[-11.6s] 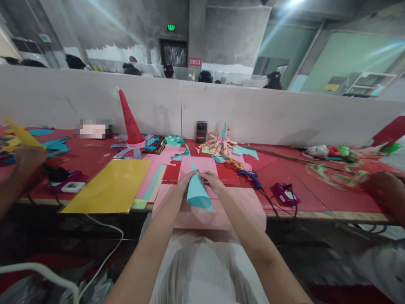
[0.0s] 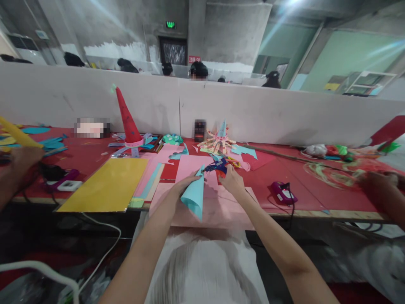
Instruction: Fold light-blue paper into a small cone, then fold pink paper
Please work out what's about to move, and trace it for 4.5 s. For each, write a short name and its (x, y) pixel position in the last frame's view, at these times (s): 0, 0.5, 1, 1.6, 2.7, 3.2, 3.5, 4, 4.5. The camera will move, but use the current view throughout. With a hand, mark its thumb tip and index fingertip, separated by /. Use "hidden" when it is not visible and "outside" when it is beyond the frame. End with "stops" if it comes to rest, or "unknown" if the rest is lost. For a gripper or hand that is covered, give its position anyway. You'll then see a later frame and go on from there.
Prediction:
light-blue paper cone: (195, 194) (194, 194) (194, 195) (193, 195) (195, 190) (197, 180) (199, 180) (210, 172) (212, 172)
blue hot glue gun: (218, 167) (218, 165) (220, 165) (224, 163) (255, 175) stops
left hand: (201, 177)/(203, 169) (201, 177)/(202, 169) (201, 178)/(203, 170) (201, 178)/(203, 170) (200, 175)/(203, 171) (186, 183)/(185, 170) (186, 170)/(187, 165) (196, 164)/(196, 163) (196, 163)/(198, 160)
right hand: (221, 175)/(225, 167) (222, 173)/(225, 167) (224, 173)/(226, 165) (224, 170)/(231, 165) (219, 176)/(216, 182) (209, 186)/(206, 181) (212, 184)/(211, 184) (212, 177)/(212, 177) (214, 177)/(215, 176)

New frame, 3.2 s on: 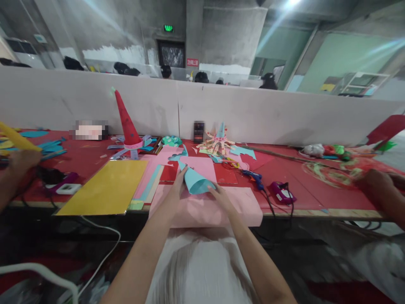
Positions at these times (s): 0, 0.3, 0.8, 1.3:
light-blue paper cone: (197, 182) (199, 182) (210, 173) (212, 173)
left hand: (185, 184)/(184, 172) (185, 171)/(186, 167) (196, 165)/(196, 164) (195, 165)/(198, 162)
right hand: (208, 187)/(205, 182) (212, 185)/(211, 185) (211, 178)/(212, 178) (214, 178)/(214, 177)

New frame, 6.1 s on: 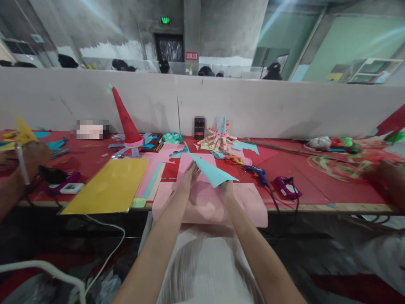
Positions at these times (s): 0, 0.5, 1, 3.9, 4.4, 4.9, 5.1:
light-blue paper cone: (213, 173) (213, 173) (213, 173) (215, 171) (217, 152) (222, 156) (222, 156)
left hand: (196, 163)/(196, 159) (196, 163)/(196, 159) (196, 164)/(195, 159) (188, 158)/(190, 156) (195, 165)/(194, 164) (202, 174)/(202, 171) (202, 173)/(203, 174)

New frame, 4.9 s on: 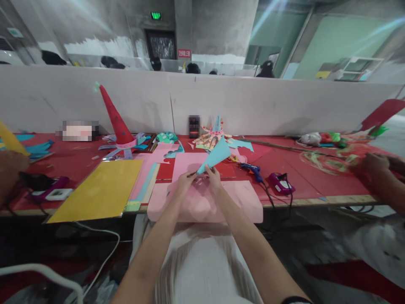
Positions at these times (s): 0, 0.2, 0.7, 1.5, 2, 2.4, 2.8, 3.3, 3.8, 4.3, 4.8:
right hand: (207, 165)/(206, 166) (206, 165)/(205, 166) (201, 170)/(201, 166) (201, 169)/(201, 167) (202, 168)/(202, 167) (204, 167)/(204, 167) (207, 165)/(207, 167) (208, 164)/(209, 167) (205, 167)/(206, 167) stops

